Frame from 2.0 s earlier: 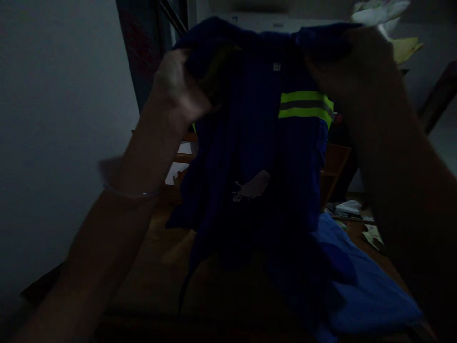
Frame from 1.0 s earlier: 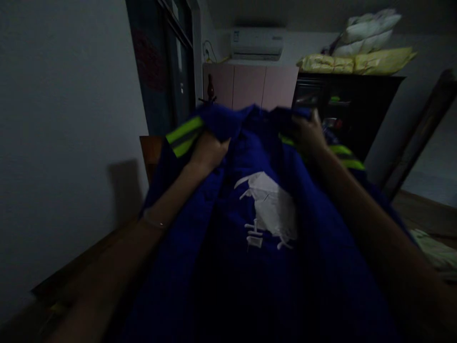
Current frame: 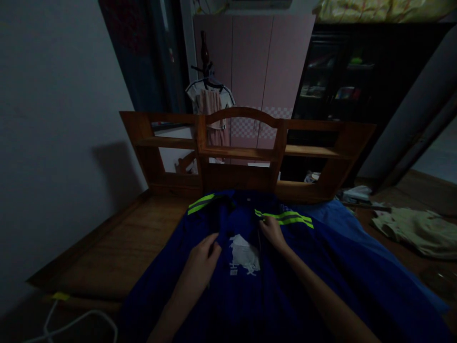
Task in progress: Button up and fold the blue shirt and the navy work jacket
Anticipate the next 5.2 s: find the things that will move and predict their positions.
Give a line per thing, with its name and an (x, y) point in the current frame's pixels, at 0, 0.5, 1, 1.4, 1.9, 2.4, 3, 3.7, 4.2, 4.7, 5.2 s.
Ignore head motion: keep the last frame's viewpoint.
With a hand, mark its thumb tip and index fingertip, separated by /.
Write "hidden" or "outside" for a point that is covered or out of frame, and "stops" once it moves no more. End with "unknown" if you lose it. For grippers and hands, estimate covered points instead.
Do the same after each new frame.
navy work jacket with reflective stripes: (246, 272) (248, 272) (246, 268) (247, 259) (247, 255) (247, 254) (249, 254) (250, 248) stops
left hand: (222, 244)/(225, 237) (185, 237)/(176, 230) (183, 203)/(181, 196) (238, 210)/(228, 212) (235, 192)/(235, 195) (236, 208)/(233, 203) (246, 207)/(245, 208) (249, 214)/(250, 213) (251, 213)/(250, 214) (248, 214)/(245, 217) (248, 215)/(244, 215)
right hand: (258, 220)/(259, 221) (263, 214)/(260, 221) (261, 241)/(253, 219) (260, 237)/(257, 218) (255, 228)/(250, 219) (256, 217)/(252, 215) (259, 209)/(254, 208) (257, 214)/(253, 214) (253, 215)/(254, 216) stops

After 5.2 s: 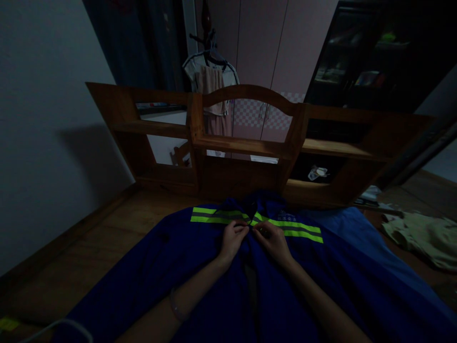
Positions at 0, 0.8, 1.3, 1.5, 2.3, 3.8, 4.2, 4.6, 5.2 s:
navy work jacket with reflective stripes: (250, 274) (251, 276) (251, 277) (252, 278) (252, 279) (249, 275) (251, 279) (250, 284) (250, 296)
right hand: (256, 230)/(255, 230) (258, 227)/(257, 228) (259, 226)/(258, 232) (258, 226)/(258, 231) (257, 229)/(258, 229) (257, 232)/(255, 232) (255, 242)/(252, 235) (257, 281)/(252, 262) (261, 278)/(257, 279)

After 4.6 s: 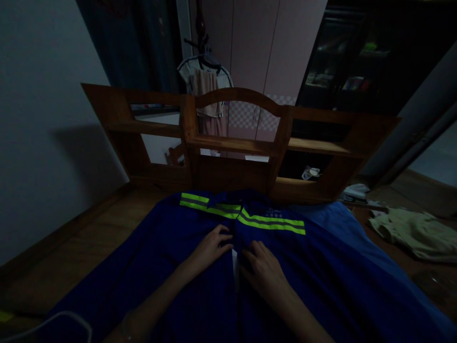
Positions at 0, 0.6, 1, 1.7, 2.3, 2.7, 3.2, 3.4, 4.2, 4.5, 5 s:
navy work jacket with reflective stripes: (239, 270) (238, 281) (237, 287) (236, 285) (234, 275) (234, 267) (234, 265) (233, 266) (231, 267) (232, 264) (234, 261)
left hand: (234, 246)/(237, 237) (226, 273)/(230, 245) (231, 278)/(233, 286) (236, 242)/(235, 243) (236, 242)/(234, 239) (233, 235)/(234, 238) (234, 237)/(230, 240) (233, 236)/(230, 239) (231, 238)/(229, 235) (232, 244)/(232, 236) (234, 240)/(233, 236)
right hand: (244, 267)/(241, 251) (249, 264)/(245, 265) (246, 261)/(247, 264) (245, 253)/(240, 251) (240, 239)/(238, 239) (239, 240)/(237, 239) (238, 243)/(236, 242) (238, 242)/(236, 241) (234, 240)/(235, 242) (238, 244)/(237, 246) (241, 242)/(240, 247)

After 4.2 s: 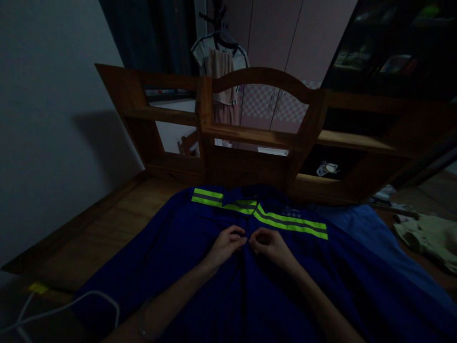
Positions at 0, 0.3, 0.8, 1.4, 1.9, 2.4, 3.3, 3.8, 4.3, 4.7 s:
left hand: (249, 239)/(245, 233) (249, 244)/(248, 235) (252, 241)/(250, 236) (250, 241)/(249, 235) (251, 238)/(249, 233) (251, 240)/(249, 233) (253, 248)/(251, 235) (255, 245)/(252, 240) stops
right hand: (251, 240)/(252, 242) (256, 246)/(255, 247) (259, 244)/(258, 249) (258, 244)/(258, 247) (258, 246)/(259, 246) (257, 247)/(259, 247) (258, 250)/(259, 248) (260, 247)/(260, 251) stops

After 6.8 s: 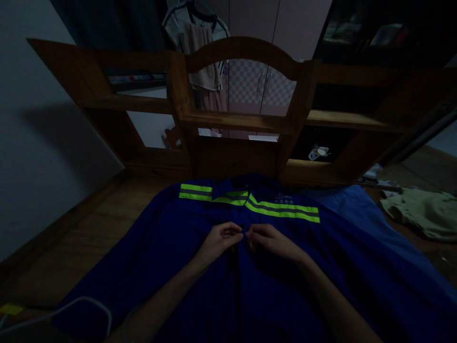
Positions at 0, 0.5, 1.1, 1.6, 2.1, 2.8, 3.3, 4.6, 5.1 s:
navy work jacket with reflective stripes: (244, 262) (244, 260) (245, 261) (246, 261) (246, 261) (246, 260) (244, 253) (245, 271) (244, 262)
left hand: (244, 235)/(243, 232) (245, 235)/(243, 232) (244, 234)/(242, 231) (246, 235)/(243, 232) (246, 235)/(243, 232) (246, 234)/(243, 232) (246, 233)/(244, 231) (245, 271)/(243, 240) unknown
right hand: (249, 234)/(250, 244) (251, 235)/(251, 244) (254, 238)/(255, 246) (255, 236)/(256, 243) (249, 235)/(252, 243) (250, 233)/(253, 243) (247, 245)/(250, 243) (251, 238)/(252, 235) (250, 231)/(252, 234)

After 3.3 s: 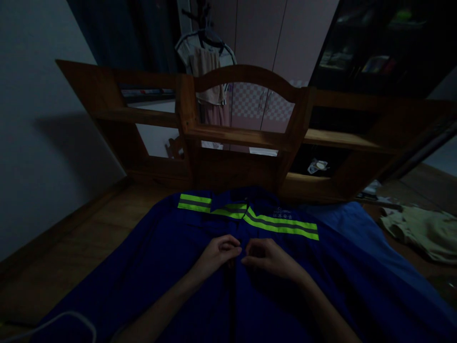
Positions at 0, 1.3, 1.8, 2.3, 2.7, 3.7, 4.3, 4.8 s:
navy work jacket with reflective stripes: (241, 271) (241, 291) (240, 280) (238, 302) (241, 320) (247, 333) (246, 304) (246, 304)
left hand: (243, 249)/(241, 246) (241, 291)/(240, 256) unknown
right hand: (244, 261)/(247, 259) (248, 254)/(249, 251) (248, 247)/(250, 250) (261, 329)/(253, 320) outside/(286, 340) (293, 339)/(288, 331) (292, 323)/(290, 314) outside

